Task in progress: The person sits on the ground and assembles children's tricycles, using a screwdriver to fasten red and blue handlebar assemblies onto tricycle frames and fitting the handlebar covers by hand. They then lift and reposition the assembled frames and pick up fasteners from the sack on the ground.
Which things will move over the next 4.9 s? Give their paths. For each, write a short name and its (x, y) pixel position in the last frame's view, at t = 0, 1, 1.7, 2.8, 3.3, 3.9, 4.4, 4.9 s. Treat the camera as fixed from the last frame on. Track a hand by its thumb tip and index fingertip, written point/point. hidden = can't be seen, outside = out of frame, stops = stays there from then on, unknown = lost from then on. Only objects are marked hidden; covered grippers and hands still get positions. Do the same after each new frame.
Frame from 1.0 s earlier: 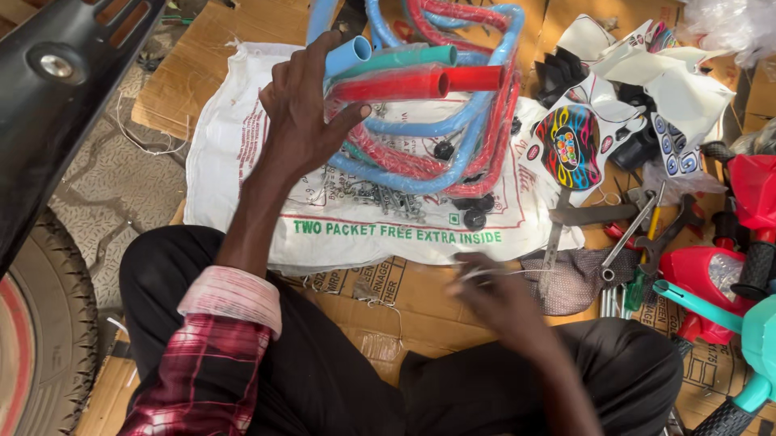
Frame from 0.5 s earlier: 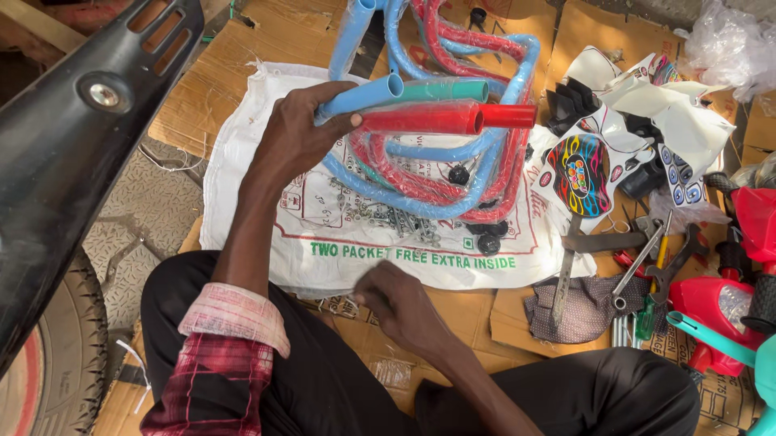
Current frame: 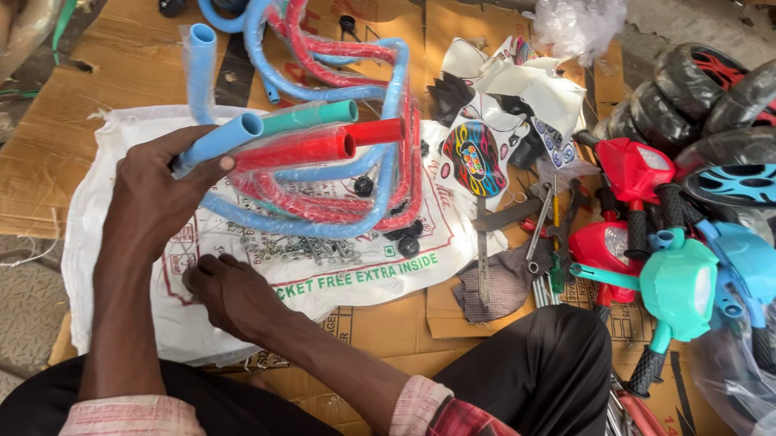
bunch of blue and red handlebars: (346, 163) (348, 159) (342, 153) (409, 111) (594, 106) outside (565, 74) (578, 65)
red handlebar in plastic wrap: (398, 206) (413, 198) (409, 193) (409, 212) (422, 191) (426, 123) (429, 124) (429, 107)
teal handlebar in plastic wrap: (303, 117) (322, 124) (329, 142) (344, 173) stops
left hand: (232, 164)/(218, 138) (254, 172)/(226, 172) (304, 192)/(269, 144) (297, 177)/(231, 125) (294, 176)/(278, 165) (286, 190)/(274, 181) (283, 194)/(275, 184) (299, 183)/(296, 168)
right hand: (196, 303)/(191, 286) (603, 129)/(598, 128) (395, 146)/(401, 138) outside outside outside (609, 54)/(611, 55) (467, 34)/(477, 11)

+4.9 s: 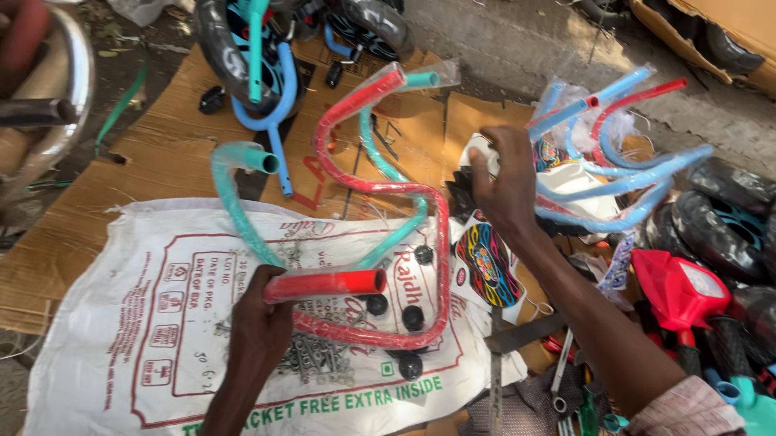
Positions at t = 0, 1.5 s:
red handlebar in plastic wrap: (434, 218) (739, 69)
left hand: (288, 293)/(287, 276) (351, 342)/(354, 305)
right hand: (474, 152)/(485, 132) (750, 103)/(748, 84)

